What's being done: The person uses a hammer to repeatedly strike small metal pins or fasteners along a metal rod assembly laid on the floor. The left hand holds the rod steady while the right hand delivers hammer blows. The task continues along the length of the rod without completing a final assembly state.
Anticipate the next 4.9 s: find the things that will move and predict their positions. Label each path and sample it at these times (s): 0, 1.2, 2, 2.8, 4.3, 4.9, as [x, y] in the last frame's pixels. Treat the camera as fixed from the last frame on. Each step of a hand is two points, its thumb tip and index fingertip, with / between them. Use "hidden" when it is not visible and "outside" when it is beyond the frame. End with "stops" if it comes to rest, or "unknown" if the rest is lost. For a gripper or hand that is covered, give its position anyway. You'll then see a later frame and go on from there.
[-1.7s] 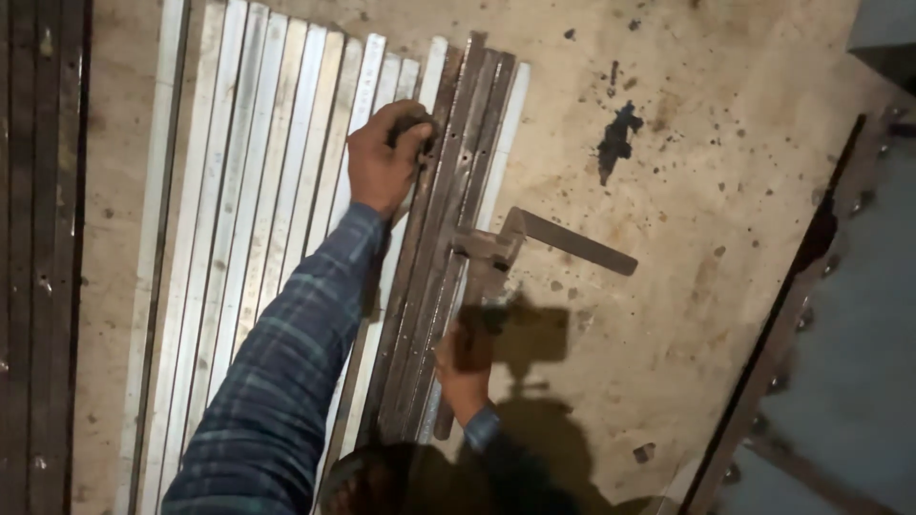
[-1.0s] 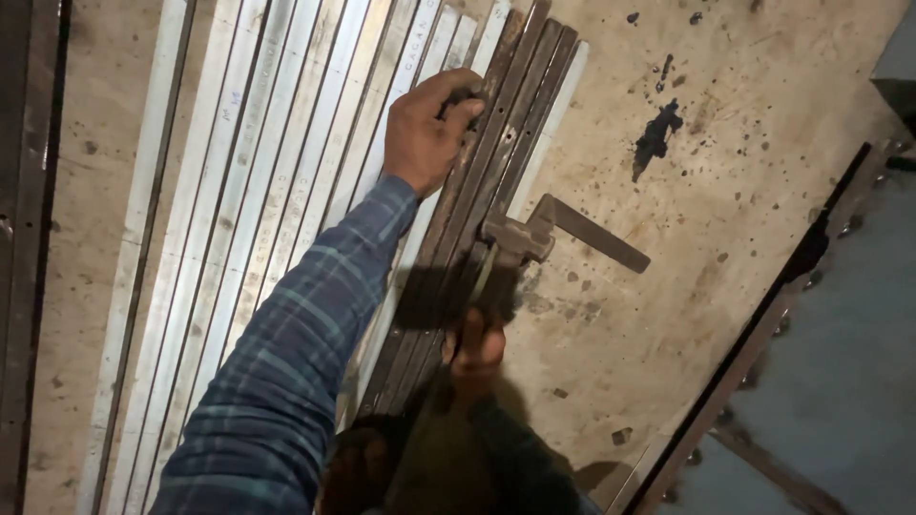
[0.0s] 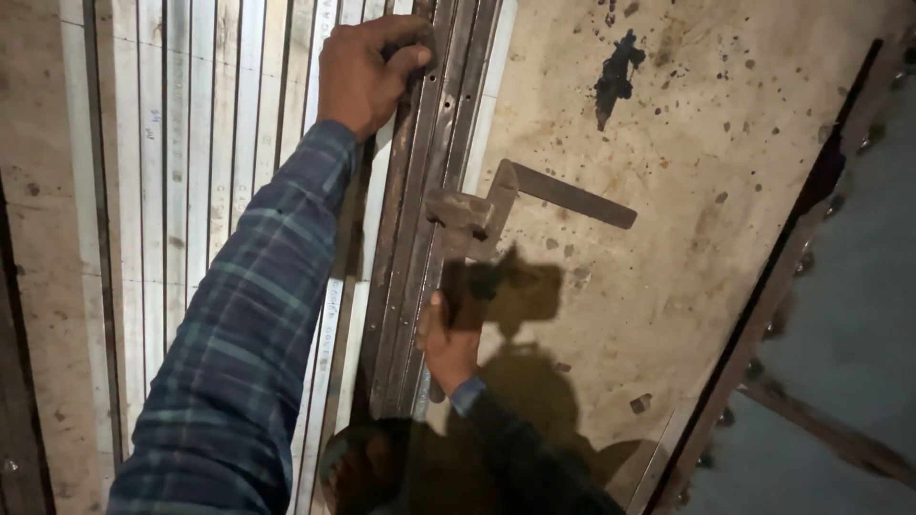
metal hammer: [452, 262] [454, 258] [455, 262] [453, 260] [450, 284] [448, 282]
small metal punch: [426, 50] [435, 54] [432, 56] [435, 54] [443, 86] [445, 74]
left hand: [424, 52]/[424, 29] [438, 65]/[433, 35] [434, 62]/[427, 35] [436, 70]/[433, 42] [442, 90]/[438, 66] [448, 77]/[444, 59]
right hand: [434, 296]/[433, 302] [436, 291]/[430, 321] [437, 295]/[431, 314] [435, 293]/[429, 315] [431, 320]/[431, 320] [430, 317]/[430, 320]

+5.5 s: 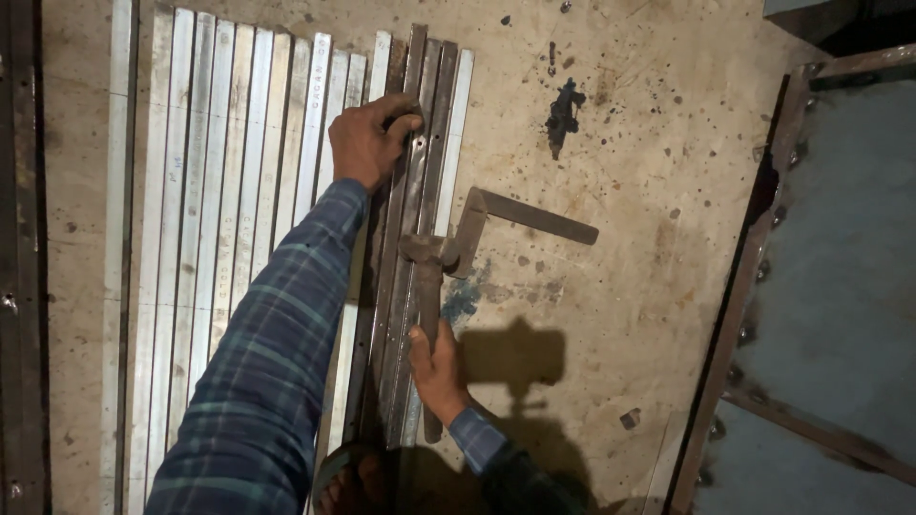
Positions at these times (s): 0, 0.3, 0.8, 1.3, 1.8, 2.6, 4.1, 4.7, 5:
metal hammer: [428, 298] [428, 298] [486, 211] [485, 224] [430, 307] [431, 307] [440, 308] [482, 195] [481, 297]
small metal punch: [415, 119] [417, 119] [425, 124] [405, 114] [414, 132] [432, 127] [437, 130] [440, 138] [401, 112]
left hand: [417, 117]/[411, 101] [420, 120]/[412, 102] [412, 137]/[421, 111] [412, 129]/[408, 111] [411, 121]/[412, 106] [430, 121]/[427, 103] [432, 139]/[437, 114] [430, 150]/[443, 121] [404, 110]/[400, 98]
right hand: [414, 331]/[414, 337] [413, 331]/[414, 337] [510, 262]/[515, 247] [475, 272]/[478, 282] [419, 341]/[417, 345] [424, 342]/[423, 346] [433, 336]/[428, 343] [487, 238]/[503, 241] [473, 329]/[467, 335]

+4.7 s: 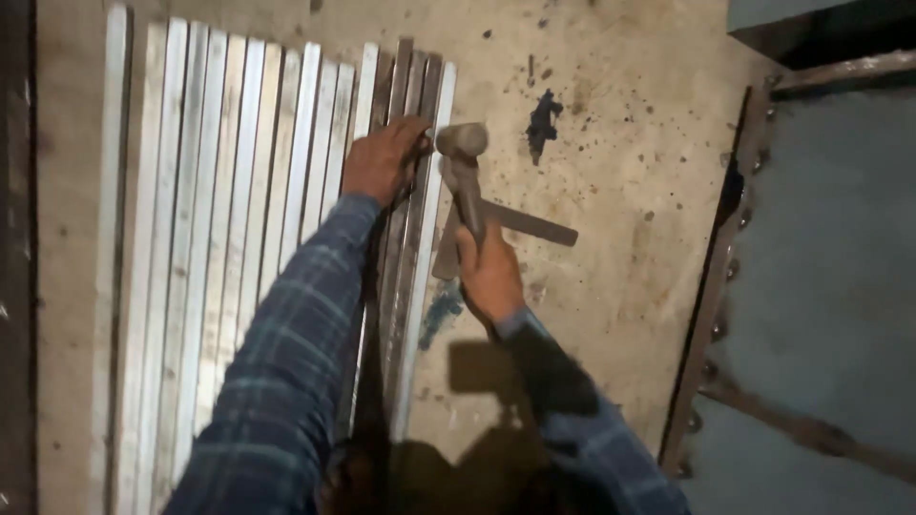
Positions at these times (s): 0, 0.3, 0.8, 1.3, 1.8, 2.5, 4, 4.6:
metal hammer: [467, 190] [465, 289] [453, 334] [504, 318] [510, 313] [475, 305] [377, 280] [375, 282]
small metal punch: [426, 136] [389, 110] [393, 189] [395, 223] [386, 231] [360, 198] [342, 214] [384, 37]
left hand: [417, 147]/[430, 119] [391, 108]/[388, 96] [390, 186]/[378, 178] [397, 221]/[397, 207] [394, 235]/[390, 221] [359, 200]/[357, 188] [348, 212]/[345, 196] [386, 39]/[380, 17]
right hand: [471, 231]/[486, 236] [457, 320]/[451, 327] [430, 364]/[437, 373] [484, 343]/[500, 335] [489, 327]/[514, 306] [462, 307]/[478, 292] [372, 295]/[394, 265] [375, 295]/[391, 273]

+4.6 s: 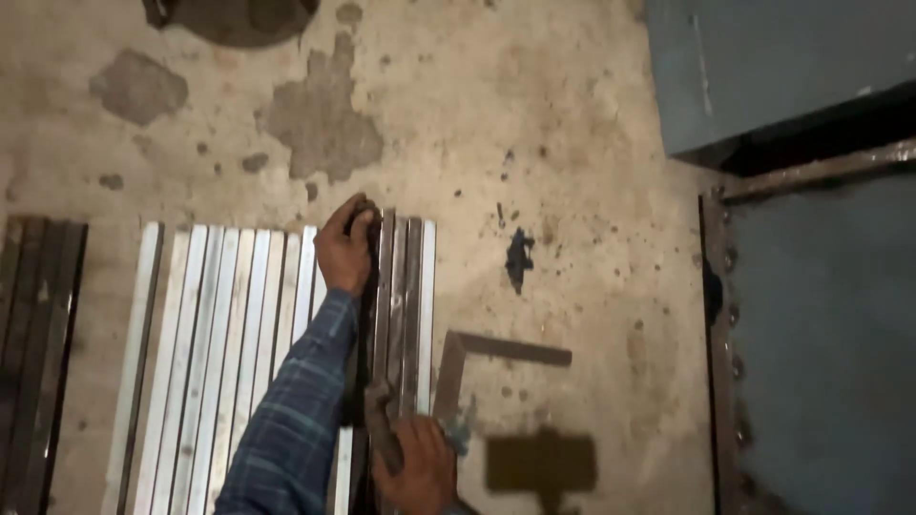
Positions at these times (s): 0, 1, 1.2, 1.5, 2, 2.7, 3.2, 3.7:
metal hammer: [381, 432] [414, 474] [408, 470] [410, 466] [414, 464] [414, 459] [411, 449] [370, 466]
small metal punch: [369, 213] [379, 212] [406, 224] [412, 235] [362, 210] [357, 207] [339, 319] [226, 504]
left hand: [371, 215]/[365, 198] [377, 210]/[369, 198] [406, 227]/[405, 212] [417, 244]/[417, 225] [348, 207]/[347, 200] [353, 203]/[347, 197] [328, 319]/[331, 310] outside/[223, 502]
right hand: [382, 446]/[395, 420] [409, 497]/[406, 473] [406, 494]/[417, 481] [408, 493]/[421, 485] [407, 485]/[423, 483] [405, 479]/[419, 478] [407, 481]/[418, 475] [366, 513]/[385, 478]

